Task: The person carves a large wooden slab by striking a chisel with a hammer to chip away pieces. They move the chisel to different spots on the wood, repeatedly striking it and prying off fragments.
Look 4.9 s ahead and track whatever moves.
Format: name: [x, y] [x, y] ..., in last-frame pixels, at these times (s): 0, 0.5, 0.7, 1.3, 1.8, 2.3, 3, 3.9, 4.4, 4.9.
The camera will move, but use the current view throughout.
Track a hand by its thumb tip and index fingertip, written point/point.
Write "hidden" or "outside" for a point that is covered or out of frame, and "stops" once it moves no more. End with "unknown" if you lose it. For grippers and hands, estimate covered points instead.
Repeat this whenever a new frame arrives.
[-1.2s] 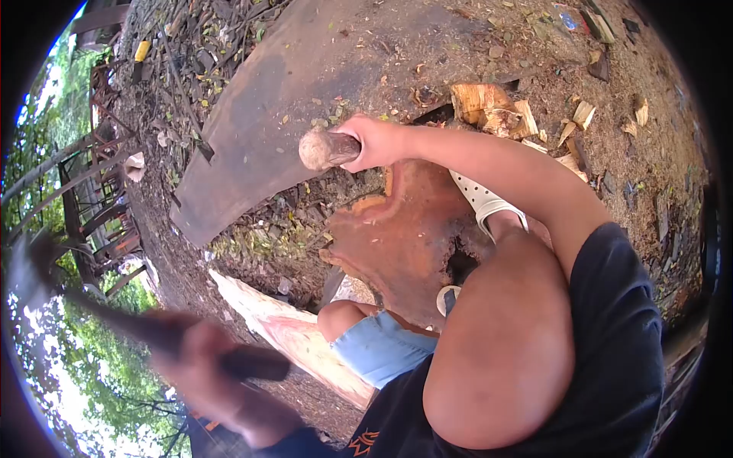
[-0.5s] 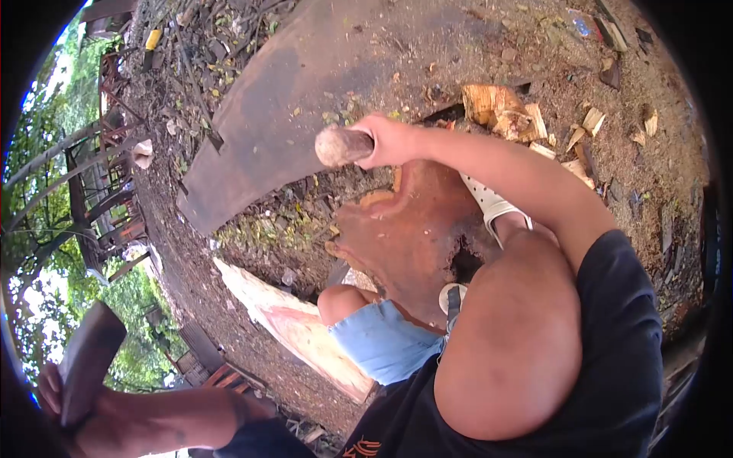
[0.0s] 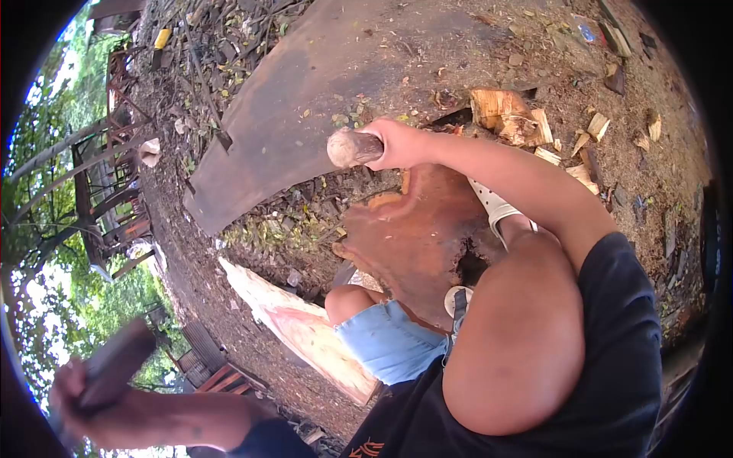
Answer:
claw hammer with dark handle: [101, 378] [86, 400] [183, 352] [298, 257] [152, 383] [92, 400] [347, 217] [113, 412] [99, 404] [158, 322]
left hand: [63, 382]/[64, 365] [88, 378]/[90, 367] [222, 290]/[219, 289] [329, 272]/[324, 267] [177, 359]/[191, 343] [123, 390]/[117, 367] [368, 262]/[350, 261] [89, 426]/[90, 411] [134, 378]/[131, 368] [218, 335]/[210, 330]

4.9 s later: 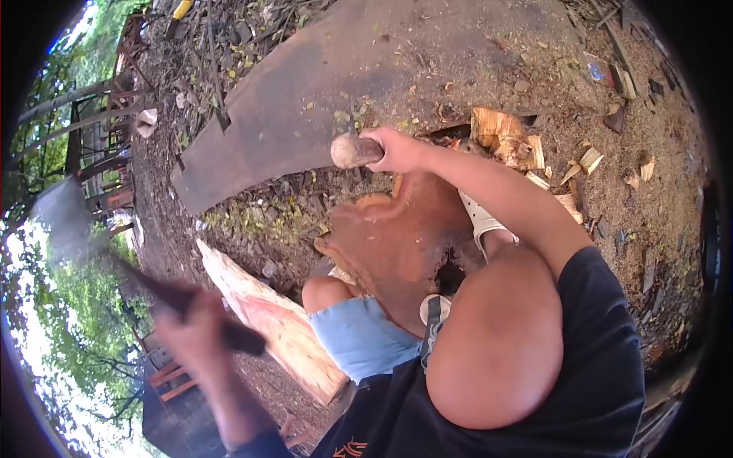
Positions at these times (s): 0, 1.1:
claw hammer with dark handle: [137, 278] [225, 257]
left hand: [197, 301]/[189, 296] [251, 294]/[242, 292]

